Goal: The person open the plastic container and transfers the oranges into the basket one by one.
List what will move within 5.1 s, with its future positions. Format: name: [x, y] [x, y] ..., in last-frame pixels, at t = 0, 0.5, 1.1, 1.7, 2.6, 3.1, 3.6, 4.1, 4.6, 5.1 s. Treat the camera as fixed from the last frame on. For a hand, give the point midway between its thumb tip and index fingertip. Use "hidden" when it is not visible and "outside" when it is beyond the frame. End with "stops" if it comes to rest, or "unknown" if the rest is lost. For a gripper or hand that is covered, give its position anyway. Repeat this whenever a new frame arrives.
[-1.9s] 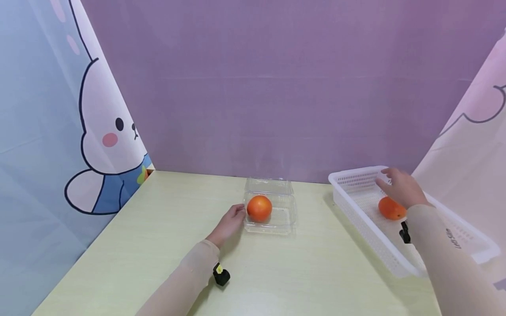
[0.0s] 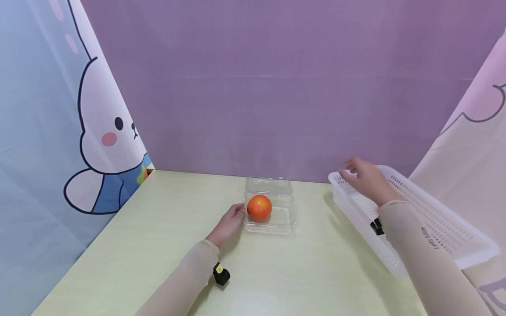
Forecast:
right hand: [340, 167] [328, 170] [313, 176] [296, 184] [278, 192] [269, 199] [258, 205] [254, 206] stops

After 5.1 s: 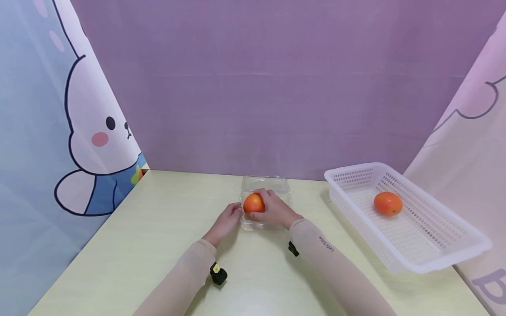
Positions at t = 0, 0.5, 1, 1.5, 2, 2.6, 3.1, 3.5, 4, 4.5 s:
round orange: [255, 205] [255, 205] [255, 204] [256, 203] [258, 202] [261, 198] [265, 195] [268, 191] [275, 188] [279, 184]
right hand: [249, 205] [249, 204] [249, 203] [251, 202] [253, 201] [256, 198] [261, 195] [264, 192] [270, 188] [275, 184]

